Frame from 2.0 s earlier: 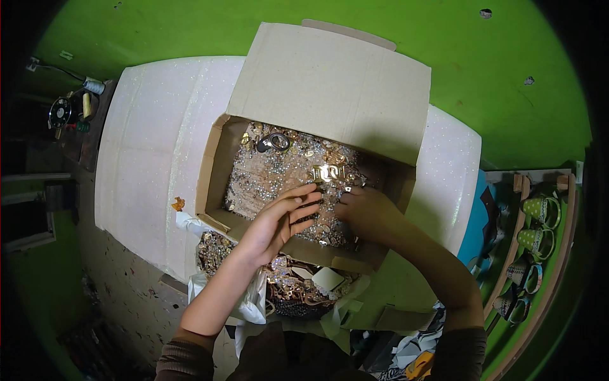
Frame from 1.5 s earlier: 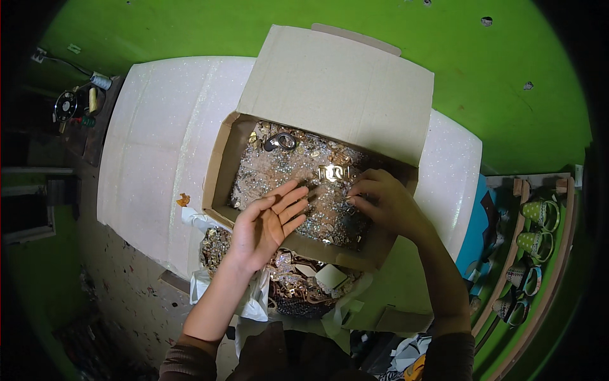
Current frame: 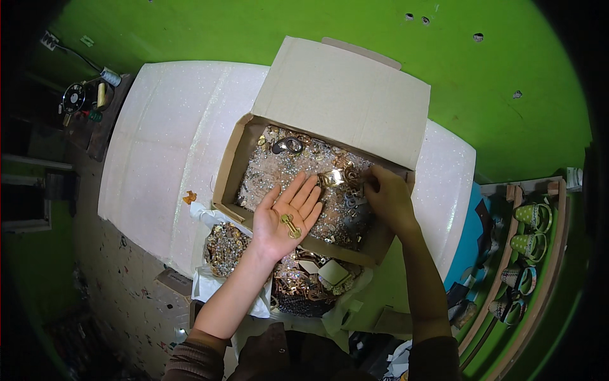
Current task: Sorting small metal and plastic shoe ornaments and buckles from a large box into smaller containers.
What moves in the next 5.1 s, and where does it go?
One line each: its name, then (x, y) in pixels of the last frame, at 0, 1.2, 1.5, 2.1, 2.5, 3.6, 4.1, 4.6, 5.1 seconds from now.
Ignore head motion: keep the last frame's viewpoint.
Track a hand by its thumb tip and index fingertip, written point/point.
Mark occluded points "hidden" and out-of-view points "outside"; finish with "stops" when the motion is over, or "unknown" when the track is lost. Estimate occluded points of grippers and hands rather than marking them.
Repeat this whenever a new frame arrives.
handful of small gold and grey ornaments: (290, 226) (293, 220) (291, 220) (293, 219) (298, 219) (274, 210) (278, 209) (285, 208) (292, 207)
round beige and gold ring ornament: hidden (284, 188) (285, 188) (289, 189) (294, 189) (266, 183) (270, 181) (280, 178) (291, 175)
beige and gold H-shaped buckle: hidden (305, 194) (304, 195) (305, 195) (308, 192) (287, 188) (291, 187) (298, 181) (306, 174)
left hand: (280, 186)/(302, 172) (280, 188)/(301, 171) (279, 188)/(299, 172) (280, 187)/(299, 173) (286, 188)/(304, 175) (263, 180)/(272, 170) (268, 180)/(276, 168) (296, 181)/(308, 170) (289, 178)/(300, 162)
right hand: (368, 185)/(366, 179) (371, 174)/(368, 167) (362, 211)/(357, 203) (357, 215)/(353, 204) (324, 206)/(319, 186) (332, 241)/(316, 235) (339, 231)/(335, 229) (310, 206)/(308, 201) (320, 208)/(309, 204)

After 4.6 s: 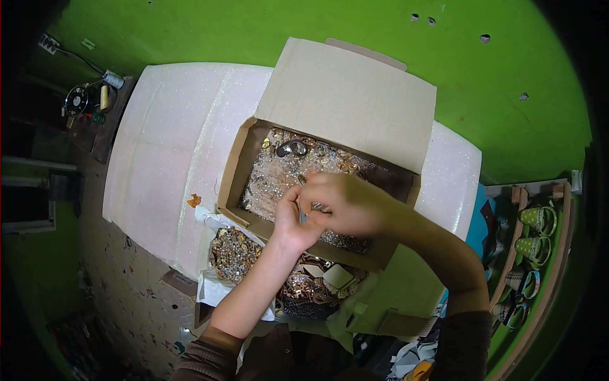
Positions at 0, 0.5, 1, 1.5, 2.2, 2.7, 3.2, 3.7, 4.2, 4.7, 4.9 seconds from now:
handful of small gold and grey ornaments: (290, 212) (297, 212) (290, 206) (287, 206) (255, 218) (278, 208) (261, 188) (248, 178) (245, 180) (288, 199) (293, 208)
round beige and gold ring ornament: (285, 182) (296, 179) (283, 178) (278, 180) (244, 194) (269, 182) (255, 162) (243, 150) (239, 152) (286, 171) (290, 178)
beige and gold H-shaped buckle: (303, 185) (311, 178) (303, 185) (300, 185) (267, 197) (290, 189) (277, 170) (264, 158) (260, 160) (299, 177) (305, 180)
left hand: (300, 185)/(313, 173) (294, 182)/(305, 167) (283, 179)/(289, 165) (278, 180)/(285, 165) (246, 193)/(251, 177) (267, 184)/(277, 172) (256, 163)/(267, 149) (244, 149)/(255, 136) (241, 153)/(252, 138) (282, 172)/(296, 161) (289, 177)/(304, 168)
right hand: (315, 212)/(313, 208) (326, 215)/(314, 210) (349, 228)/(341, 225) (345, 228)/(340, 224) (349, 248)/(342, 245) (318, 216)/(313, 205) (313, 186)/(305, 178) (283, 206)/(278, 193) (289, 212)/(287, 207) (308, 183)/(308, 173) (308, 205)/(305, 193)

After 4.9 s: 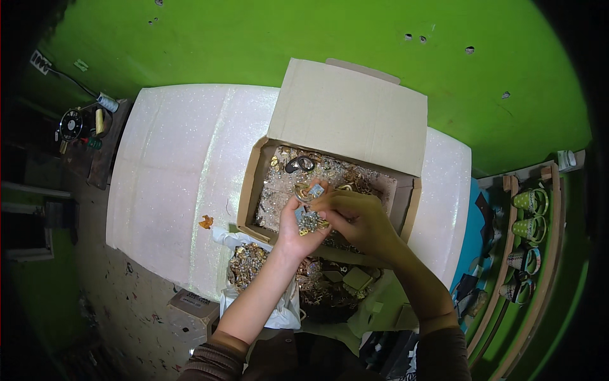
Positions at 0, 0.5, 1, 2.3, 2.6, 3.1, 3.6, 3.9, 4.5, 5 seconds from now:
handful of small gold and grey ornaments: (309, 220) (275, 264) (239, 291) (263, 283) (264, 282) (263, 285) (259, 287) (252, 285) (242, 280) (241, 284)
round beige and gold ring ornament: (304, 192) (265, 238) hidden hidden (263, 268) (262, 270) (256, 266) (249, 262) (250, 257) (251, 265)
beige and gold H-shaped buckle: (318, 193) (287, 243) hidden hidden (269, 279) (271, 281) (270, 285) (262, 281) (251, 276) (251, 282)
left hand: (302, 192)/(316, 182) (266, 235)/(277, 225) (236, 270)/(246, 265) (259, 263)/(272, 262) (256, 261)/(269, 256) (254, 263)/(267, 260) (253, 266)/(261, 267) (245, 263)/(252, 266) (237, 256)/(243, 256) (244, 269)/(250, 252)
right hand: (328, 215)/(323, 205) (337, 246)/(329, 232) (264, 286)/(260, 272) (261, 286)/(272, 276) (267, 283)/(267, 274) (268, 273)/(271, 263) (261, 267)/(265, 257) (255, 263)/(260, 253) (255, 258)/(252, 251) (257, 269)/(258, 257)

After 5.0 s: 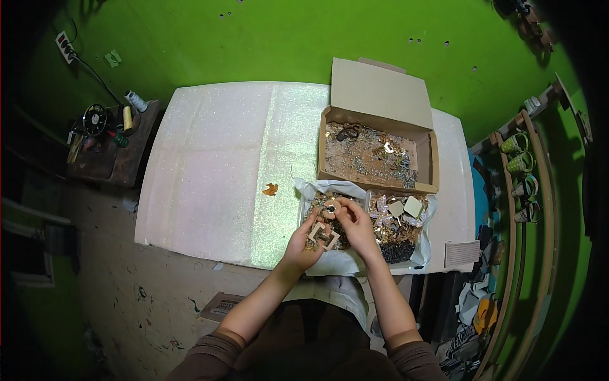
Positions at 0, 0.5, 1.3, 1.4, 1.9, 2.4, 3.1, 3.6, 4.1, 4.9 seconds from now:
handful of small gold and grey ornaments: (313, 241) (324, 237) (328, 230) (327, 226) (325, 226) (328, 219) (345, 227) (341, 229) (332, 240) (321, 237)
round beige and gold ring ornament: (330, 209) (337, 210) (340, 205) (341, 205) (344, 205) (388, 203) (392, 205) stops
beige and gold H-shaped buckle: (324, 236) (333, 232) (339, 231) (339, 231) (339, 231) (341, 226) (360, 230) (357, 230) (352, 233) (340, 222)
left hand: (317, 223)/(319, 208) (323, 215)/(329, 208) (341, 228)/(341, 211) (336, 222)/(341, 212) (327, 212)/(341, 209) (321, 207)/(333, 205) (337, 215)/(347, 209) (335, 221)/(343, 212) (320, 226)/(328, 219) (317, 219)/(330, 214)
right hand: (337, 210)/(334, 202) (347, 213)/(346, 205) (350, 211)/(349, 203) (348, 210)/(348, 203) (348, 207)/(347, 197) (393, 208)/(396, 188) (392, 202)/(389, 197) (385, 236)/(384, 222) (367, 236)/(364, 230) (344, 242)/(350, 236)

